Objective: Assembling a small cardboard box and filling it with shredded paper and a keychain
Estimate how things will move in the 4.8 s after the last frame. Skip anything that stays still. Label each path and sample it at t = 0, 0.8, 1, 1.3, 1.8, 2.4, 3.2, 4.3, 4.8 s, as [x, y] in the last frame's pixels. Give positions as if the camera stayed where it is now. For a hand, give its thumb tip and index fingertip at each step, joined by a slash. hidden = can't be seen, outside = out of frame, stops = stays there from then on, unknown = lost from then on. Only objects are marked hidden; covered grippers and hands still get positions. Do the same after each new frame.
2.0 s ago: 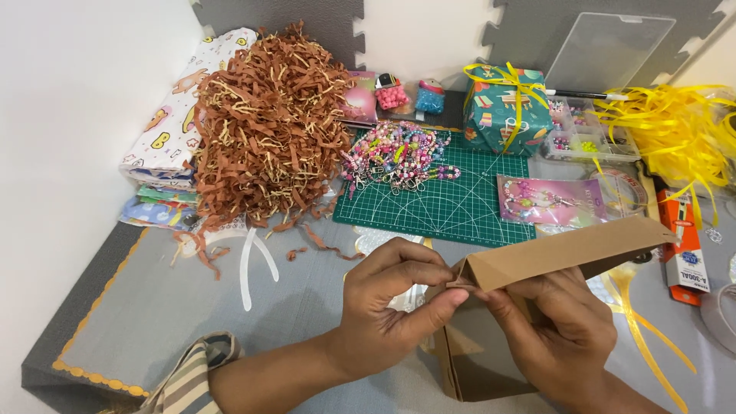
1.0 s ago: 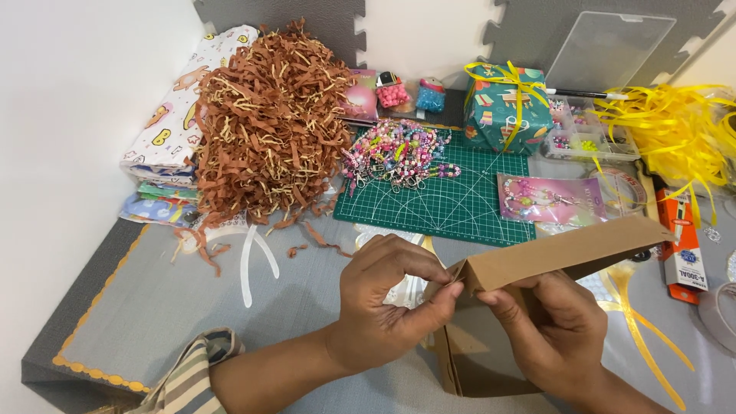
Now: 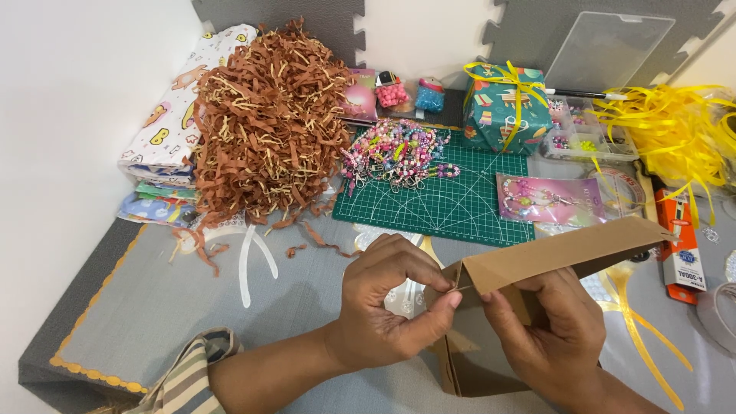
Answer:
left hand: [458, 294]/[444, 291] [457, 285]/[433, 296] [457, 289]/[433, 300] [458, 293]/[432, 301] [460, 281]/[439, 288] [462, 281]/[439, 288] [467, 287]/[444, 289] [473, 284]/[466, 284] [473, 284]/[473, 277]
right hand: [492, 289]/[506, 287] [484, 294]/[494, 283] [487, 292]/[495, 282] [490, 292]/[502, 287] [488, 288]/[501, 281] [488, 288]/[498, 278] [488, 294]/[498, 280] [480, 288]/[514, 274] [495, 272]/[487, 268]

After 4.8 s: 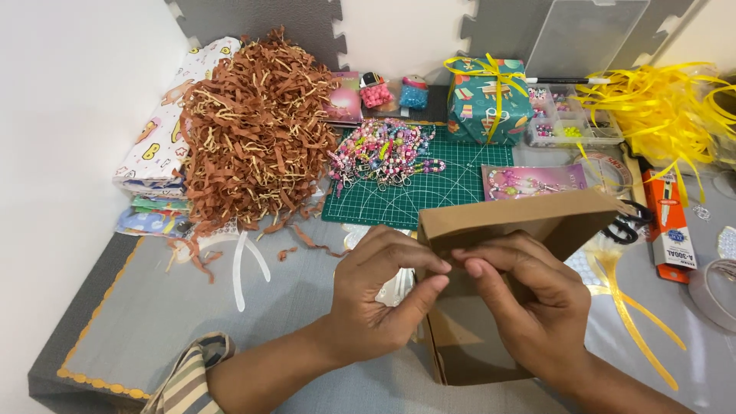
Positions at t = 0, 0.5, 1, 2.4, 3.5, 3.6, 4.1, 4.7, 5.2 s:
small brown cardboard box: [500, 282] [489, 285] [478, 273] [417, 280] [414, 295] [405, 294] [402, 292] [375, 277] [363, 271]
left hand: [445, 275]/[443, 268] [424, 232]/[390, 193] [393, 193]/[392, 222] [522, 229]/[533, 245] [497, 331]/[441, 350] [482, 329]/[428, 345] [467, 314]/[412, 290] [452, 312]/[411, 277] [440, 298]/[395, 251]
right hand: [469, 263]/[461, 260] [597, 182]/[593, 186] [520, 194]/[512, 190] [489, 268]/[475, 245] [491, 303]/[484, 291] [477, 318]/[487, 294] [506, 299]/[502, 294] [471, 288]/[468, 282] [467, 280]/[466, 267]

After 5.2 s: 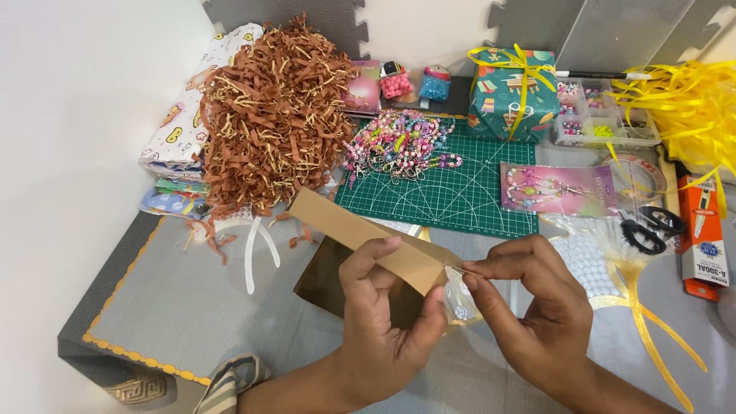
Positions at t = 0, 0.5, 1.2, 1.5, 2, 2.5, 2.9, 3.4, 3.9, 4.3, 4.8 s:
small brown cardboard box: [366, 262] [371, 258] [370, 259] [371, 259] [373, 258] [370, 257] [371, 259] [375, 259] [394, 245] [392, 236] [395, 242]
left hand: [440, 294]/[395, 244] [457, 275]/[433, 278] [441, 288]/[425, 274] [441, 286]/[412, 273] [442, 292]/[408, 264] [428, 288]/[402, 256] [432, 285]/[385, 236] [442, 296]/[379, 244] [451, 302]/[427, 264] [445, 289]/[403, 243] [460, 313]/[392, 246]
right hand: [470, 279]/[470, 265] [469, 278]/[478, 267] [467, 282]/[479, 271] [468, 287]/[481, 280] [462, 293]/[468, 272] [469, 289]/[464, 272] [469, 289]/[466, 278] [463, 292]/[489, 266] [465, 290]/[475, 259] [468, 278]/[460, 252] [446, 290]/[457, 252]

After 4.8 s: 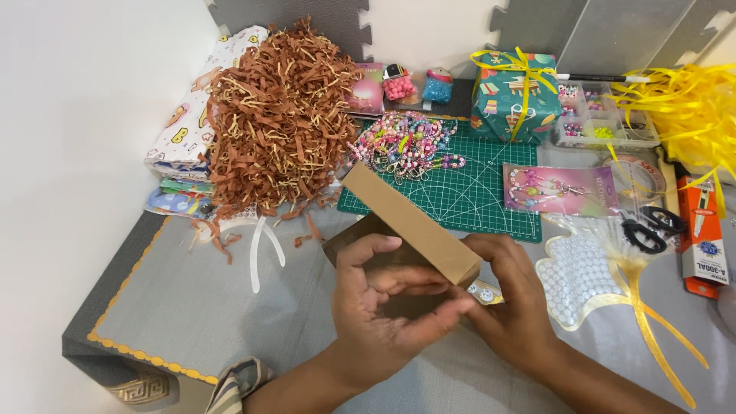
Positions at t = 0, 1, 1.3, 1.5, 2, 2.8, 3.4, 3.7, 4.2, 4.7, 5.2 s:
small brown cardboard box: [400, 241] [462, 229] [479, 223] [458, 234] [448, 249] [438, 283] [437, 295] [432, 278] [441, 254] [444, 269] [454, 237]
left hand: [465, 311]/[398, 245] [385, 226]/[344, 184] [416, 220]/[419, 202] [404, 235]/[409, 198] [383, 230]/[385, 244] [373, 228]/[379, 232] [382, 233]/[387, 238] [369, 222]/[367, 236] [386, 230]/[376, 242] [385, 231]/[388, 231] [403, 244]/[394, 223]
right hand: [450, 289]/[460, 252] [509, 220]/[507, 217] [523, 195]/[514, 210] [515, 215]/[485, 206] [491, 244]/[481, 228] [492, 251]/[491, 252] [515, 242]/[514, 240] [475, 253]/[479, 254] [488, 237]/[495, 243] [481, 248]/[494, 256] [498, 229]/[503, 228]

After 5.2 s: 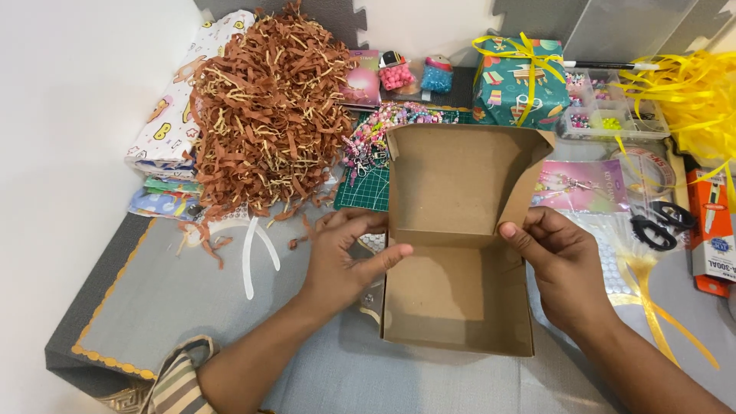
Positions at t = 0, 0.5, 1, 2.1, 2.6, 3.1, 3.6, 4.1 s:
small brown cardboard box: [460, 241] [456, 236] [433, 248] [498, 229] [492, 226] stops
handful of brown shredded paper: hidden hidden hidden hidden hidden [305, 45] [290, 2] [268, 26]
left hand: [406, 248]/[396, 225] [395, 238]/[398, 216] [361, 211]/[366, 191] [220, 173]/[216, 147] [306, 60]/[279, 48] [329, 71]/[293, 7] [272, 6]/[266, 1] [244, 28]/[229, 21]
right hand: [505, 230]/[511, 229] [513, 226]/[495, 213] [478, 246]/[479, 206] [564, 186]/[567, 167] [618, 203]/[616, 182] [595, 212]/[591, 182] [594, 207]/[582, 185] [577, 208]/[566, 187]

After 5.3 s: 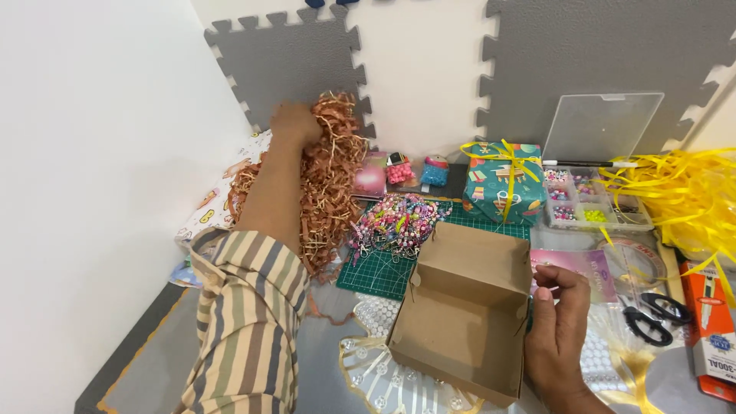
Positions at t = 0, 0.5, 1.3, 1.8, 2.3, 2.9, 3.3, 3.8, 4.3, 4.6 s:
handful of brown shredded paper: [331, 124] [252, 73] outside outside [370, 80] [484, 260] [493, 278] [478, 296] [464, 331] [468, 304]
left hand: [307, 133]/[308, 125] [237, 84]/[240, 68] outside outside [289, 55]/[317, 45] [454, 333]/[447, 251] [417, 294]/[434, 257] [458, 318]/[470, 282] [444, 336]/[444, 323] [405, 297]/[405, 288]
right hand: [548, 291]/[543, 271] [537, 291]/[536, 270] [536, 288]/[534, 267] [544, 287]/[542, 266] [468, 353]/[470, 307] [546, 257]/[512, 281] [535, 268]/[534, 257] [490, 324]/[481, 307] [466, 352]/[464, 331] [496, 322]/[501, 270]

